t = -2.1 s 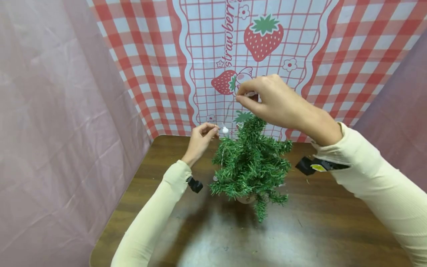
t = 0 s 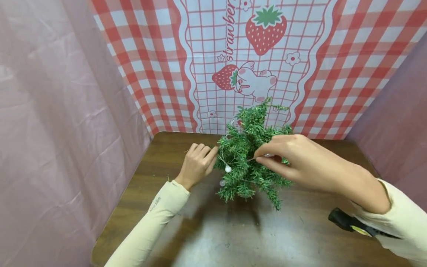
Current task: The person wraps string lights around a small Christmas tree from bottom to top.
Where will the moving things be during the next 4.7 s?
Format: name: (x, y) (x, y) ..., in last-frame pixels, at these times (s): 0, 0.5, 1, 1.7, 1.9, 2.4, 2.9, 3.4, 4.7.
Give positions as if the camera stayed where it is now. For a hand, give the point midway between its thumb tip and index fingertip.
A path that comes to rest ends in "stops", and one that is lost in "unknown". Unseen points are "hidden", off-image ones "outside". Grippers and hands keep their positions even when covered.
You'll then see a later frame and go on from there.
string lights with white bulbs: (228, 168) (229, 176) (250, 163) (268, 171) (271, 164) (278, 159) (275, 157) (272, 156) (263, 152)
left hand: (221, 150) (225, 155) (232, 159) (248, 163) (247, 162) (243, 162) (234, 157) (223, 138) (250, 105)
right hand: (260, 163) (282, 168) (322, 151) (343, 156) (353, 149) (358, 137) (338, 130) (306, 119) (270, 99)

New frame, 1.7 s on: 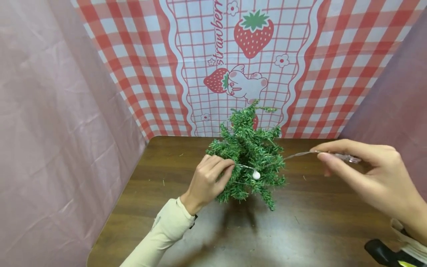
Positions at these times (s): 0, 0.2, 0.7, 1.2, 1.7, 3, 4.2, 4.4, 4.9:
string lights with white bulbs: (256, 172) (259, 165) (267, 160) (264, 158) (263, 157) (254, 153) (243, 154) (244, 155) (240, 155)
left hand: (237, 165) (237, 164) (233, 164) (223, 159) (213, 141) (239, 107) (246, 109) (243, 106) (239, 96)
right hand: (325, 155) (336, 148) (342, 136) (325, 130) (295, 120) (259, 101) (264, 108) (266, 111) (260, 110)

